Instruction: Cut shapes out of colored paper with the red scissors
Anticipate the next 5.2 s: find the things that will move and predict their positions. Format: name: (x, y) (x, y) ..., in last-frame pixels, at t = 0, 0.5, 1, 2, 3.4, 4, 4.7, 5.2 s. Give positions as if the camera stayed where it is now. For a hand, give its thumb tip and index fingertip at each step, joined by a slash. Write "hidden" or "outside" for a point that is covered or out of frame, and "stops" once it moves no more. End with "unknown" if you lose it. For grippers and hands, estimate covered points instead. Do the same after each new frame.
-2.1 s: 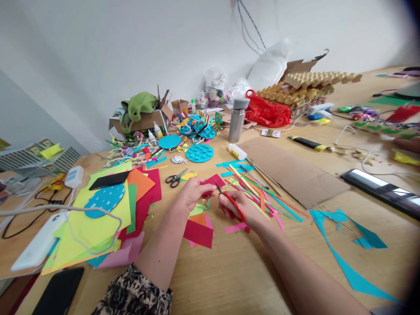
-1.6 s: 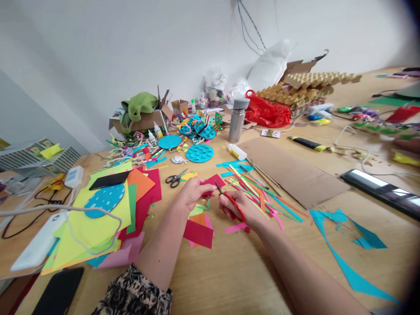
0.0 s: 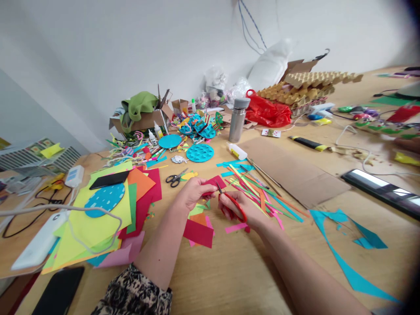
small piece of red paper: (215, 184) (215, 184) (215, 183) (217, 191) (219, 191) (220, 192) stops
left hand: (219, 189)/(217, 190) (219, 189)/(216, 190) (219, 182)/(213, 180) (221, 185)/(217, 184) (220, 185)/(215, 185) (220, 186)/(216, 187) stops
right hand: (217, 194)/(224, 211) (216, 197)/(226, 211) (219, 194)/(226, 210) (223, 190)/(227, 209) (222, 193)/(228, 217) (227, 193)/(229, 219) stops

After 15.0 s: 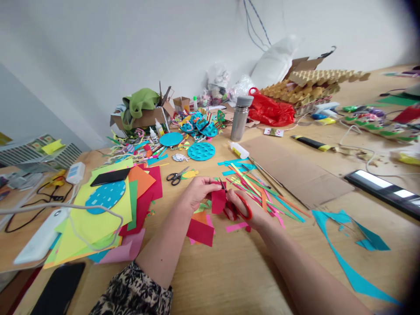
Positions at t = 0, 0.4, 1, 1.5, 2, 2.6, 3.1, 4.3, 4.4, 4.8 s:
small piece of red paper: (219, 199) (217, 199) (216, 200) (214, 199) (212, 199) (210, 198) stops
right hand: (226, 189)/(229, 214) (225, 191)/(228, 215) (224, 193)/(229, 213) (224, 191)/(227, 212) (225, 192)/(228, 212) (224, 193)/(226, 211) (223, 193)/(225, 210) (220, 197)/(226, 210) (219, 197)/(225, 210) (218, 200)/(228, 212)

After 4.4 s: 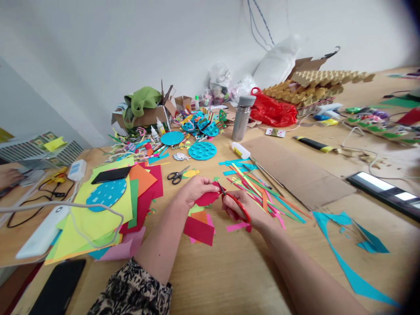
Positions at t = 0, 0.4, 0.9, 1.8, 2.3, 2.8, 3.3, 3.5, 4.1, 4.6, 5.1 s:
red-handled scissors: (231, 198) (231, 199) (231, 199) (231, 200) (231, 200) (231, 202) (237, 192) (238, 192) (231, 195) stops
small piece of red paper: (208, 197) (208, 196) (208, 196) (207, 196) (206, 196) (206, 197) (219, 178) (221, 176) (213, 180) stops
left hand: (221, 190)/(219, 190) (222, 191)/(217, 190) (221, 191)/(217, 191) (221, 192)/(217, 191) (221, 192)/(217, 192) (220, 192)/(216, 192) (213, 167)/(221, 181) (226, 177)/(227, 182) (228, 181)/(222, 183) stops
right hand: (220, 197)/(226, 210) (219, 199)/(228, 212) (219, 200)/(228, 212) (217, 202)/(227, 211) (217, 202)/(228, 212) (216, 205)/(229, 211) (233, 179)/(229, 199) (234, 178)/(229, 197) (217, 190)/(225, 201) (220, 189)/(223, 201) (221, 189)/(225, 202)

